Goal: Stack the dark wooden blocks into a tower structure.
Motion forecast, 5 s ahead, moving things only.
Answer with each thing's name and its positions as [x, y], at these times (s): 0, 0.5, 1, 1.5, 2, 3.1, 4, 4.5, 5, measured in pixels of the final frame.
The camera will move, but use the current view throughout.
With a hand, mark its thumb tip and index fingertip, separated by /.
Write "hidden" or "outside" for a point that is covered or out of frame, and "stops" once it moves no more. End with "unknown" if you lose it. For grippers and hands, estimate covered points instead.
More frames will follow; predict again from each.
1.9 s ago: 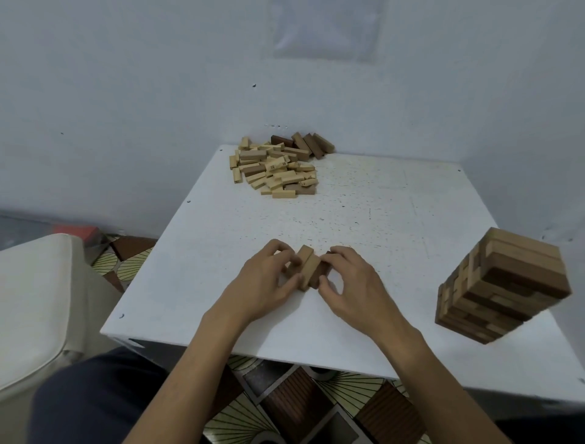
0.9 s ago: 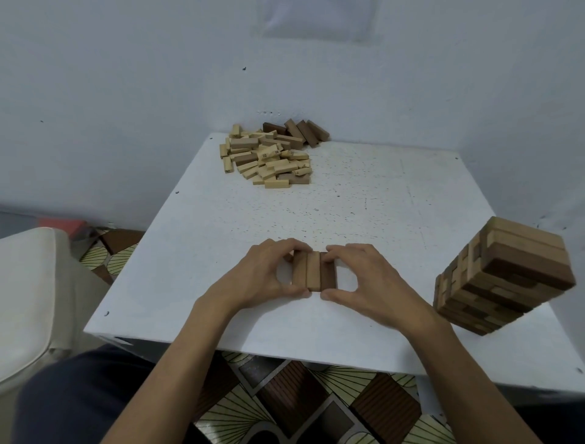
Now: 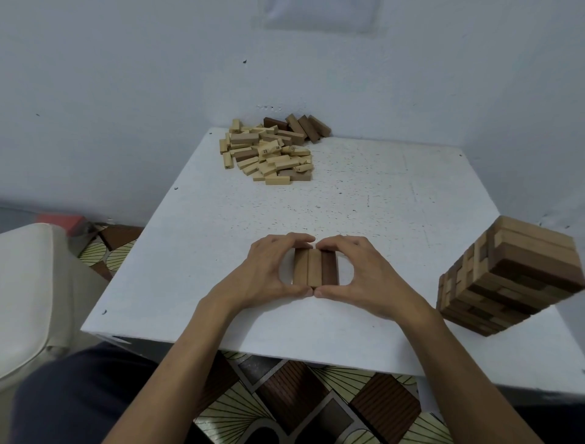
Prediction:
tan wooden block: [301, 267] [300, 267] [320, 246] [472, 217] [525, 227] [512, 234] stops
light tan wooden block: [314, 267] [315, 268] [342, 250] [511, 226] [565, 236] [548, 244] stops
dark brown wooden block: [329, 267] [330, 268] [365, 254] [552, 234] outside [582, 253] stops
left hand: [313, 289]/[314, 238] [314, 290]/[312, 232] [339, 284]/[339, 192] [504, 263]/[514, 153] [559, 265]/[570, 173] [528, 197]/[508, 176] [538, 210]/[519, 188] [563, 280]/[533, 170] [530, 279]/[533, 171]
right hand: [315, 293]/[315, 245] [315, 296]/[316, 241] [338, 291]/[348, 201] [514, 273]/[538, 156] [570, 274]/outside outside outside [584, 279]/outside [548, 282]/outside

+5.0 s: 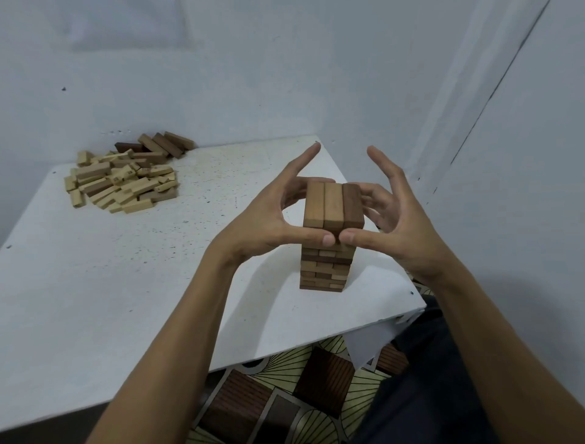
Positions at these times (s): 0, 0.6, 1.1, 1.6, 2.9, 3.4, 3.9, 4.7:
left hand: [330, 238]/[315, 150] [330, 234]/[320, 154] [332, 234]/[321, 156] [329, 240]/[320, 161] [316, 268]/[309, 201] [314, 274]/[310, 211] [315, 283]/[310, 223] [315, 284]/[309, 223]
right hand: [341, 236]/[369, 153] [340, 234]/[365, 155] [340, 235]/[364, 156] [339, 241]/[363, 160] [336, 272]/[354, 195] [334, 277]/[347, 208] [332, 284]/[346, 211] [333, 286]/[346, 217]

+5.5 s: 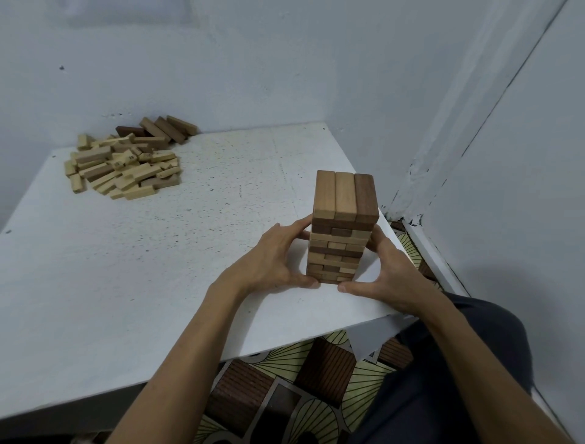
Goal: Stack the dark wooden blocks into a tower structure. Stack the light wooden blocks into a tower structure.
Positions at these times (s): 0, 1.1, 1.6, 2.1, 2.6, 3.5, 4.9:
medium brown wooden block: [150, 141] [150, 141] [150, 141] [137, 140] [132, 141] [120, 174] hidden
light brown wooden block: [154, 129] [154, 129] [154, 129] [152, 132] [160, 142] [156, 183] [184, 260]
brown wooden block: [170, 129] [170, 129] [170, 129] [169, 131] [173, 145] [183, 182] [190, 247]
left hand: [320, 283]/[320, 223] [171, 279]/[169, 251] [120, 153]/[125, 147] [129, 145]/[137, 141] [116, 139]/[125, 135] [109, 179]/[117, 172] [160, 268]/[175, 251]
right hand: [340, 286]/[353, 219] [188, 260]/[183, 235] [160, 140]/[158, 134] [143, 134]/[152, 122] [161, 145]/[161, 138] [158, 181]/[163, 181] [171, 278]/[191, 252]

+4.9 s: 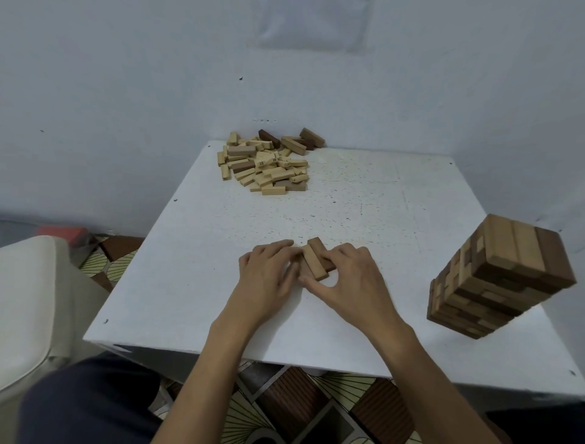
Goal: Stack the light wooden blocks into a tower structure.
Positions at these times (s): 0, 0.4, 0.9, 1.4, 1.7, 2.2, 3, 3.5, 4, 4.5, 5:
medium brown wooden block: hidden [306, 277] [313, 282] [311, 280] [311, 279] [312, 279] [395, 248] [554, 250] [541, 251] stops
light brown wooden block: [314, 263] [311, 265] [313, 269] [311, 266] [311, 266] [312, 266] [398, 226] [557, 230] [545, 233] stops
brown wooden block: [321, 253] [314, 254] [312, 257] [311, 256] [311, 255] [312, 255] [400, 206] [557, 212] [544, 217] [539, 221] [539, 221]
left hand: [294, 264]/[301, 252] [292, 278]/[306, 246] [301, 288]/[281, 240] [300, 285]/[286, 244] [295, 285]/[284, 236] [296, 284]/[293, 232] [361, 252]/[362, 143] [523, 253]/[520, 156] [514, 252]/[514, 165] [527, 253]/[514, 170] [521, 211]/[494, 188]
right hand: [302, 276]/[318, 257] [318, 282]/[309, 248] [316, 295]/[343, 247] [321, 292]/[338, 249] [314, 288]/[338, 237] [323, 283]/[326, 236] [423, 268]/[440, 160] [571, 268]/outside [559, 269]/outside [562, 275]/outside outside

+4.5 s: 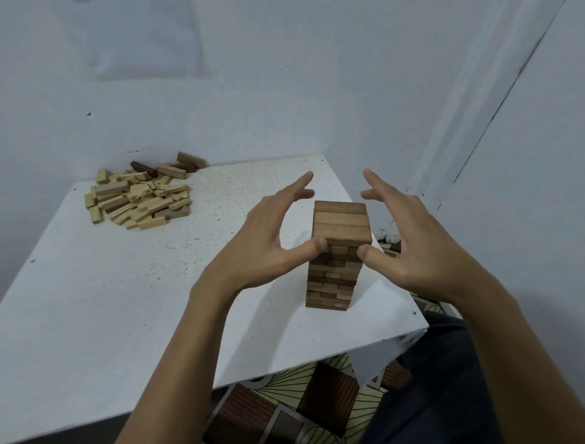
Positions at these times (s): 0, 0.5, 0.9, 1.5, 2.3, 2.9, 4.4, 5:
left hand: [326, 237]/[311, 171] [311, 206]/[309, 186] [316, 211]/[315, 188] [323, 208]/[308, 181] [335, 252]/[321, 172] [339, 249]/[322, 174] [340, 259]/[307, 178] [332, 251]/[314, 169]
right hand: [358, 247]/[367, 168] [380, 212]/[373, 184] [373, 219]/[369, 187] [370, 218]/[377, 182] [347, 254]/[361, 175] [344, 247]/[366, 171] [354, 257]/[385, 177] [351, 255]/[371, 176]

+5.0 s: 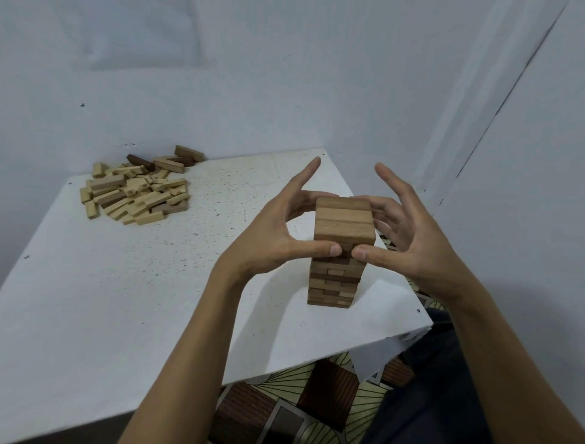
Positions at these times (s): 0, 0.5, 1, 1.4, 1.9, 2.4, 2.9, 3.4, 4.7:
left hand: [336, 248]/[317, 162] [336, 247]/[318, 164] [339, 247]/[319, 166] [339, 247]/[319, 167] [336, 256]/[321, 175] [334, 264]/[319, 181] [331, 267]/[319, 185] [331, 269]/[318, 189] [323, 296]/[315, 232]
right hand: [356, 252]/[377, 169] [355, 249]/[374, 169] [352, 250]/[370, 172] [351, 251]/[370, 172] [346, 260]/[366, 182] [351, 262]/[366, 183] [349, 268]/[362, 190] [347, 271]/[360, 195] [340, 302]/[348, 238]

